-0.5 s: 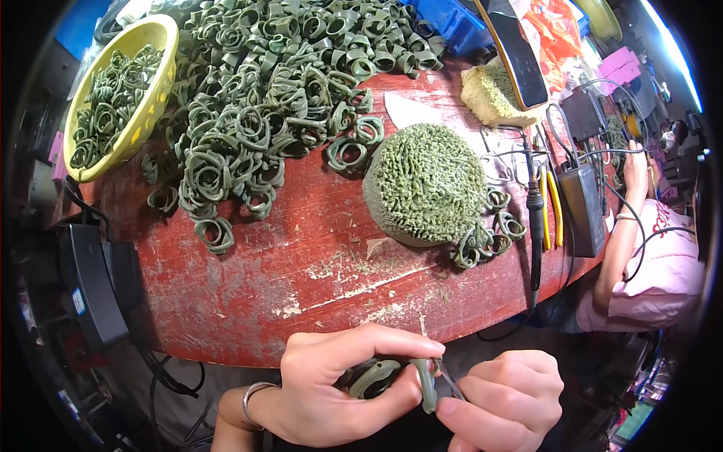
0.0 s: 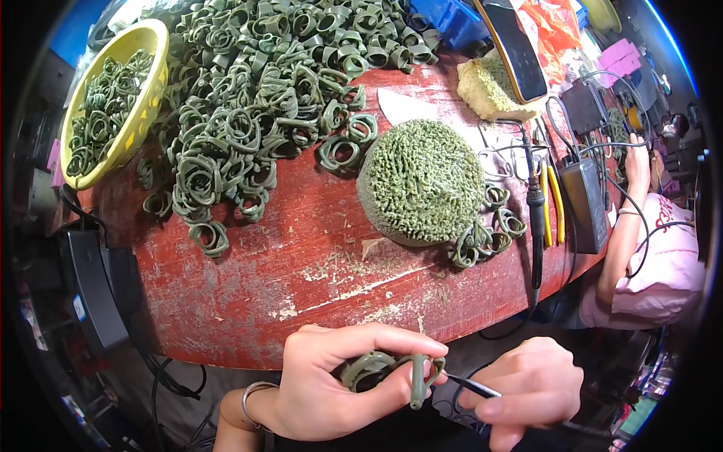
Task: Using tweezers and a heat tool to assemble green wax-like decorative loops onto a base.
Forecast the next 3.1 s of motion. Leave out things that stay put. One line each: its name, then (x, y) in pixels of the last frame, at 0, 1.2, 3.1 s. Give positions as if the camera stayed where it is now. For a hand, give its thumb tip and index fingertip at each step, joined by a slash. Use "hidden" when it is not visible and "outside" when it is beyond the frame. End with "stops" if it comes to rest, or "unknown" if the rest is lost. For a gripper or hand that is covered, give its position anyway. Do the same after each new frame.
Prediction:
dark metal scalpel: (508, 402) (529, 399) (540, 384)
left hand: (414, 372)/(431, 342) (414, 358)/(414, 340) (434, 377)/(428, 332)
right hand: (470, 448)/(488, 404) (467, 420)/(478, 380) (507, 410)/(503, 369)

